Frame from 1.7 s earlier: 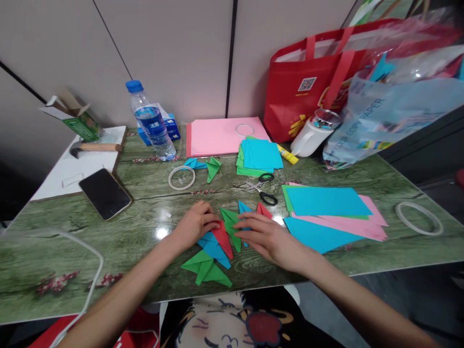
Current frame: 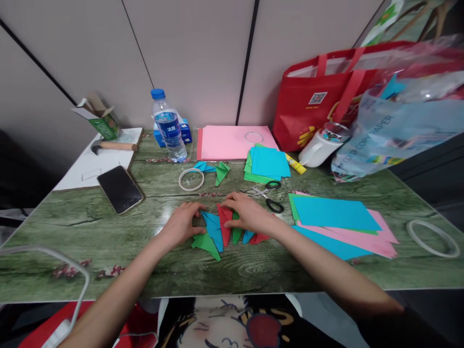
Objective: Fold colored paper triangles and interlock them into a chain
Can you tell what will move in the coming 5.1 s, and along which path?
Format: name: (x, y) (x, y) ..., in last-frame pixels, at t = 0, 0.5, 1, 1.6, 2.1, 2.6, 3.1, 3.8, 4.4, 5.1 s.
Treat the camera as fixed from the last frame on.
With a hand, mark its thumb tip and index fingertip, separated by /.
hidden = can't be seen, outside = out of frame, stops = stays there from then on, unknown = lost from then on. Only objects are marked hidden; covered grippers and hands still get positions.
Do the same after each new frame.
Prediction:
green folded paper triangle: (206, 244) (206, 249) (207, 257) (208, 250) (201, 241) (200, 245) (205, 264) (192, 241) stops
blue folded paper triangle: (213, 229) (216, 237) (217, 242) (218, 232) (212, 224) (212, 231) (204, 219) (205, 225) stops
red folded paper triangle: (225, 223) (228, 231) (226, 231) (227, 222) (224, 214) (224, 227) (222, 228) (222, 221) stops
green folded paper triangle: (236, 230) (236, 230) (236, 230) (242, 220) (237, 217) (237, 224) (233, 231) (235, 228) stops
blue folded paper triangle: (248, 236) (248, 236) (248, 236) (260, 226) (258, 230) (256, 238) (248, 251) (244, 244) (250, 242) (250, 242)
red folded paper triangle: (260, 238) (260, 238) (260, 238) (271, 234) (268, 240) (266, 246) (254, 257) (244, 256) (254, 253) (254, 253)
left hand: (202, 232)/(205, 211) (212, 227)/(214, 210) (213, 233)/(208, 227) (218, 221)/(212, 219) (215, 212)/(211, 210) (207, 220)/(204, 212) (214, 254)/(227, 234) (223, 253)/(231, 233) (231, 260)/(235, 239) (238, 268)/(242, 243)
right hand: (226, 226)/(220, 207) (225, 226)/(217, 203) (245, 212)/(238, 194) (265, 234)/(256, 201) (261, 231)/(255, 202) (254, 242)/(252, 211) (255, 249)/(239, 231) (248, 255)/(232, 240) (251, 259)/(242, 241) (247, 257)/(241, 242)

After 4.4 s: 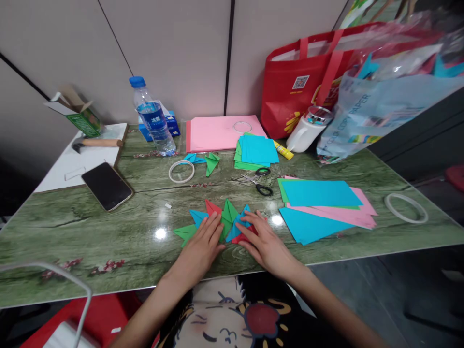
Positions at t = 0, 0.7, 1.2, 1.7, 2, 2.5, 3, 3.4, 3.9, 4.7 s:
green folded paper triangle: (186, 233) (186, 233) (186, 233) (182, 234) (180, 235) (181, 231) (201, 249) (204, 249) (204, 249) (196, 243)
blue folded paper triangle: (198, 217) (198, 217) (198, 217) (192, 217) (190, 218) (192, 215) (185, 211) (185, 211) (184, 211) (195, 217)
red folded paper triangle: (213, 210) (213, 210) (213, 210) (207, 209) (204, 208) (205, 205) (206, 211) (204, 207) stops
green folded paper triangle: (228, 217) (228, 217) (228, 217) (222, 211) (220, 208) (221, 205) (216, 212) (215, 209) stops
blue folded paper triangle: (238, 227) (238, 227) (238, 227) (235, 214) (235, 211) (235, 211) (228, 224) (224, 224) (226, 219) (225, 217)
red folded paper triangle: (243, 237) (243, 237) (243, 237) (245, 224) (244, 222) (243, 221) (236, 227) (233, 228) stops
left hand: (224, 246)/(227, 226) (231, 253)/(234, 229) (227, 250)/(233, 230) (226, 245)/(229, 226) (228, 243)/(227, 223) (227, 234)/(230, 222) (207, 229)/(210, 217) (208, 227)/(212, 215) (209, 226)/(209, 215) (188, 216)/(193, 207)
right hand: (242, 242)/(234, 226) (239, 241)/(232, 228) (239, 242)/(234, 228) (250, 231)/(247, 212) (248, 232)/(241, 220) (247, 230)/(241, 221) (231, 218)/(221, 212) (226, 219)/(218, 212) (219, 218)/(211, 205) (218, 210)/(213, 199)

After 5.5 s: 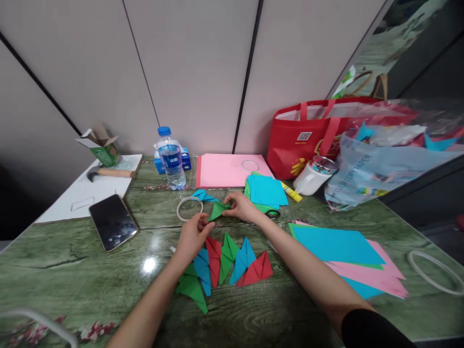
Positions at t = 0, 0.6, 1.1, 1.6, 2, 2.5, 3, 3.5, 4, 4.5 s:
green folded paper triangle: (219, 210) (200, 210) (203, 217) (221, 229) (231, 232) (240, 253) (249, 214) (237, 230) (241, 223) (240, 225)
blue folded paper triangle: (203, 196) (204, 196) (223, 186) (236, 215) (242, 212) (232, 235) (223, 232) stops
left hand: (214, 224)/(209, 217) (202, 210)/(198, 215) (205, 213)/(201, 214) (223, 227)/(218, 225) (236, 240)/(234, 232) (236, 242)/(232, 230) (228, 233)/(217, 233) (227, 229)/(219, 228) (224, 225)/(219, 225) (224, 225)/(219, 226)
right hand: (223, 212)/(225, 205) (210, 196)/(208, 196) (225, 190)/(223, 191) (241, 225)/(240, 221) (242, 230)/(244, 219) (242, 242)/(242, 229) (255, 220)/(251, 210) (239, 232)/(239, 230) (245, 226)/(245, 222) (242, 229)/(244, 225)

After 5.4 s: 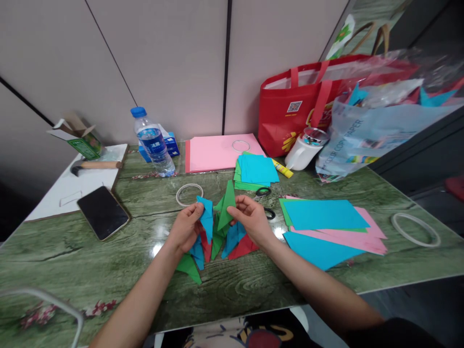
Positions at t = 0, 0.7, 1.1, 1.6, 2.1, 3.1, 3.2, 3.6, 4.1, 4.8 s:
green folded paper triangle: (228, 205) (225, 207) (226, 206) (223, 210) (223, 210) (222, 211) (222, 211) (224, 210) (226, 210) (218, 213)
blue folded paper triangle: (207, 216) (207, 217) (211, 216) (207, 211) (208, 215) (206, 214) (206, 214) (206, 213) (203, 211) (197, 210)
left hand: (207, 205)/(205, 212) (209, 206)/(207, 215) (214, 210)/(211, 211) (214, 209)/(210, 209) (214, 210)/(210, 212) (213, 209)/(208, 221) (213, 209)/(209, 220) (212, 208)/(211, 213) (212, 209)/(209, 212) (212, 210)/(206, 209)
right hand: (228, 208)/(231, 205) (226, 210)/(230, 208) (227, 209)/(231, 207) (223, 214)/(226, 213) (222, 215)/(220, 212) (222, 214)/(221, 219) (222, 214)/(222, 216) (225, 212)/(225, 212) (225, 216)/(226, 217) (223, 215)/(229, 200)

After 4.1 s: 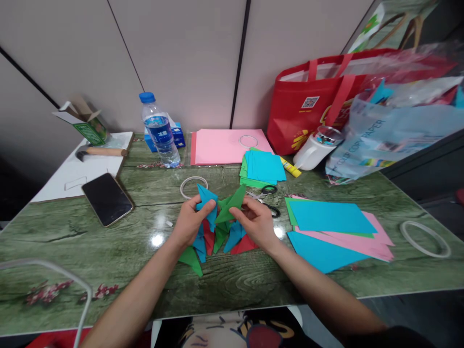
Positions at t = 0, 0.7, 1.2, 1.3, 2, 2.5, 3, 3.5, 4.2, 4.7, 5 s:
left hand: (217, 202)/(214, 205) (217, 204)/(210, 202) (219, 203)/(213, 203) (220, 203)/(215, 204) (213, 195)/(214, 205) (212, 193)/(214, 206) (213, 195)/(214, 208) (215, 196)/(215, 209) (220, 204)/(217, 208) (219, 203)/(216, 207) (223, 205)/(216, 206)
right hand: (231, 210)/(231, 212) (229, 210)/(235, 195) (231, 208)/(230, 205) (236, 201)/(241, 211) (229, 210)/(232, 194) (230, 208)/(234, 196) (231, 210)/(234, 197) (231, 210)/(235, 198) (229, 211)/(234, 194) (224, 215)/(230, 200) (223, 216)/(229, 206)

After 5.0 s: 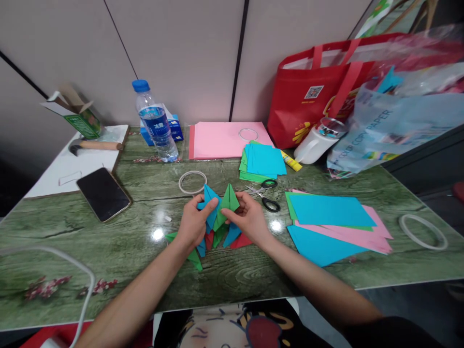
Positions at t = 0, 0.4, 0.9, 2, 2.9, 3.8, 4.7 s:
green folded paper triangle: (227, 204) (229, 203) (231, 203) (234, 204) (242, 197) stops
blue folded paper triangle: (210, 203) (211, 201) (212, 200) (213, 202) (222, 193) stops
left hand: (222, 200)/(215, 201) (221, 200)/(216, 204) (222, 201)/(217, 203) (226, 202)/(220, 202) (232, 208)/(224, 211) (235, 214)/(223, 218) (236, 215)/(223, 219)
right hand: (222, 211)/(228, 201) (221, 209)/(230, 202) (221, 213)/(230, 207) (221, 213)/(229, 209) (228, 203)/(238, 204) (229, 204)/(240, 203) (230, 203)/(236, 195)

